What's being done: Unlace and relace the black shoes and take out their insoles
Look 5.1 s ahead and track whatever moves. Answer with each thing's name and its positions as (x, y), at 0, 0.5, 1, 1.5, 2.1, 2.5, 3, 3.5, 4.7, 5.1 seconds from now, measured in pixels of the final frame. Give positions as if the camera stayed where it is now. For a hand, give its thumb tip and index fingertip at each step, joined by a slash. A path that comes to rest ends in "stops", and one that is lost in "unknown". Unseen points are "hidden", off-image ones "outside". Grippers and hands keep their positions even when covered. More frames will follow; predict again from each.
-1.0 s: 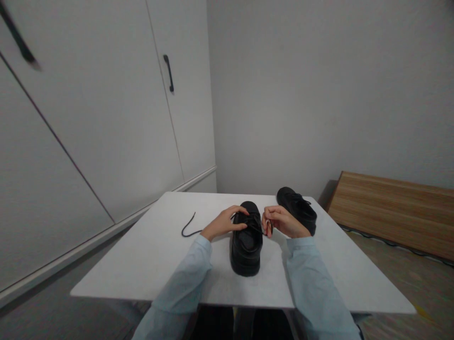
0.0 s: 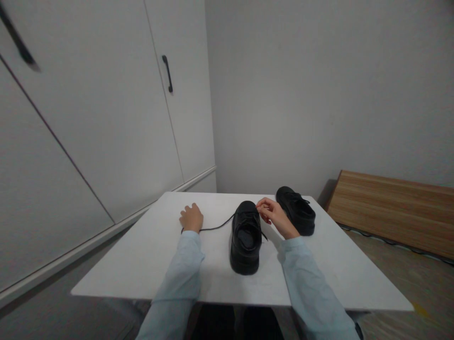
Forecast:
black shoelace: (245, 216) (245, 216) (246, 215) (248, 215) (251, 205) (256, 211) (257, 214) stops
left hand: (198, 213)/(196, 209) (205, 208)/(208, 207) (241, 205)/(242, 203) (248, 210)/(248, 209) (243, 207)/(243, 205) (248, 213)/(251, 215) (248, 213)/(252, 216) (250, 216)/(253, 216) (253, 219)/(255, 216) (253, 218)/(254, 218)
right hand: (258, 209)/(258, 208) (260, 208)/(260, 207) (253, 208)/(248, 204) (248, 212)/(250, 212) (280, 193)/(283, 193) (293, 191)/(292, 190) (263, 210)/(262, 212) (260, 215)/(259, 216) (259, 216)/(260, 212) (259, 214)/(260, 212)

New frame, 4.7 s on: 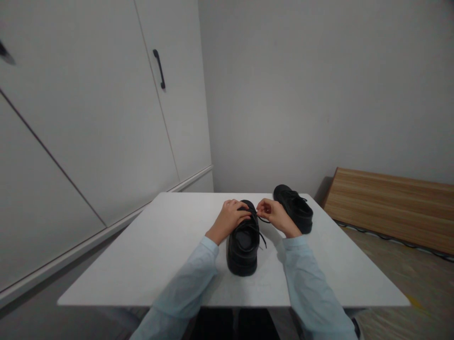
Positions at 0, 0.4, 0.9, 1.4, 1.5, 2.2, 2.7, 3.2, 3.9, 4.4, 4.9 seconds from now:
black shoelace: (255, 216) (255, 215) (254, 215) (245, 212) (245, 212) (246, 214) (245, 214) (244, 212) (242, 211) (242, 215) (243, 217)
left hand: (250, 218)/(252, 215) (250, 217)/(251, 217) (249, 217)/(248, 216) (233, 197)/(234, 199) (232, 195)/(232, 198) (240, 216)/(241, 215) (234, 210)/(234, 211) (221, 196)/(222, 196) (212, 192)/(213, 193) (233, 205)/(229, 208) (241, 214)/(239, 216)
right hand: (257, 215)/(258, 211) (256, 213)/(257, 211) (255, 212)/(257, 210) (251, 226)/(246, 206) (251, 227)/(246, 205) (257, 206)/(257, 209) (258, 211)/(257, 211) (254, 215)/(257, 214) (250, 222)/(247, 208) (250, 217)/(246, 214) (249, 211)/(244, 218)

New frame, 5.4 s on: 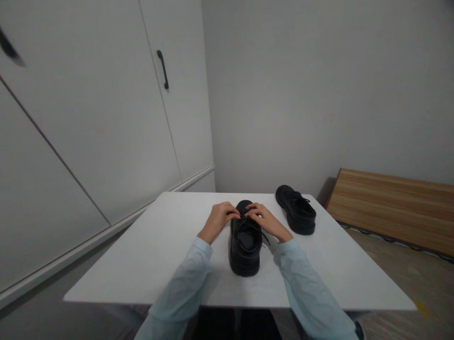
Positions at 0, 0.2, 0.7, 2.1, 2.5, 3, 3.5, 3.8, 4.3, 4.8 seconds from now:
left hand: (240, 213)/(240, 217) (239, 217)/(243, 216) (239, 218)/(241, 214) (249, 227)/(245, 205) (247, 226)/(246, 207) (245, 225)/(244, 208) (244, 225)/(242, 210) (246, 225)/(244, 207) (249, 219)/(249, 218) (251, 220)/(252, 218)
right hand: (248, 214)/(243, 218) (248, 215)/(242, 218) (248, 216)/(243, 218) (252, 205)/(252, 207) (267, 194)/(267, 198) (287, 188)/(288, 192) (292, 189)/(293, 191) (262, 203)/(264, 204) (253, 216)/(255, 210) (250, 216)/(251, 212)

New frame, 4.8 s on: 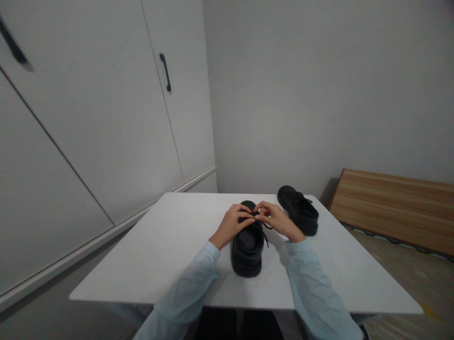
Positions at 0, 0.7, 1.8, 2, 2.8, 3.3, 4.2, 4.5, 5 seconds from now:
left hand: (254, 220)/(255, 218) (253, 218)/(252, 219) (234, 199)/(233, 202) (236, 201)/(236, 204) (241, 210)/(241, 213) (246, 211)/(244, 212) (241, 211)/(239, 213) (240, 211)/(238, 215) (241, 213)/(246, 212)

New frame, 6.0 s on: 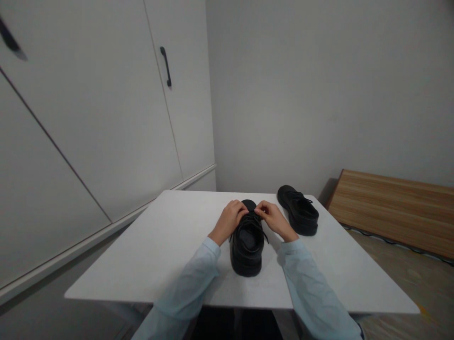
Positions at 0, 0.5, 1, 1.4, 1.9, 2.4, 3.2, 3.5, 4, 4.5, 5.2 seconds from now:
left hand: (247, 211)/(247, 214) (242, 209)/(243, 212) (243, 212)/(241, 215) (239, 212)/(238, 214) (239, 215)/(237, 218) (239, 215)/(245, 213) (250, 217)/(248, 218) (246, 215)/(246, 217) (241, 211)/(239, 214) (243, 214)/(247, 215) (245, 214)/(244, 217)
right hand: (254, 210)/(257, 213) (255, 209)/(256, 210) (256, 212)/(256, 207) (260, 217)/(257, 211) (262, 218)/(257, 213) (261, 216)/(255, 212) (250, 215)/(253, 217) (251, 213)/(254, 217) (257, 212)/(261, 215) (255, 214)/(255, 216) (252, 212)/(260, 216)

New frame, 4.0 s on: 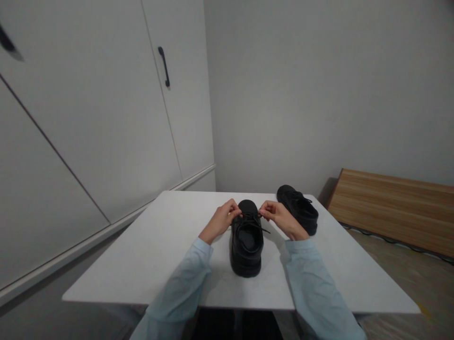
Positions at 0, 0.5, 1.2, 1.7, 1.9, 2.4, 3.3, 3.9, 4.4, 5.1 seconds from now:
left hand: (241, 210)/(239, 214) (243, 213)/(247, 215) (245, 214)/(244, 216) (239, 214)/(237, 217) (238, 216)/(236, 219) (236, 219)/(235, 222) (248, 222)/(244, 218) (249, 217)/(245, 219) (252, 213)/(250, 216) (252, 219)/(250, 212)
right hand: (257, 211)/(262, 214) (255, 213)/(255, 215) (252, 212)/(260, 215) (256, 214)/(265, 217) (257, 215)/(265, 218) (257, 218)/(266, 221) (252, 232)/(258, 226) (253, 217)/(255, 219) (253, 212)/(254, 216) (253, 210)/(254, 213)

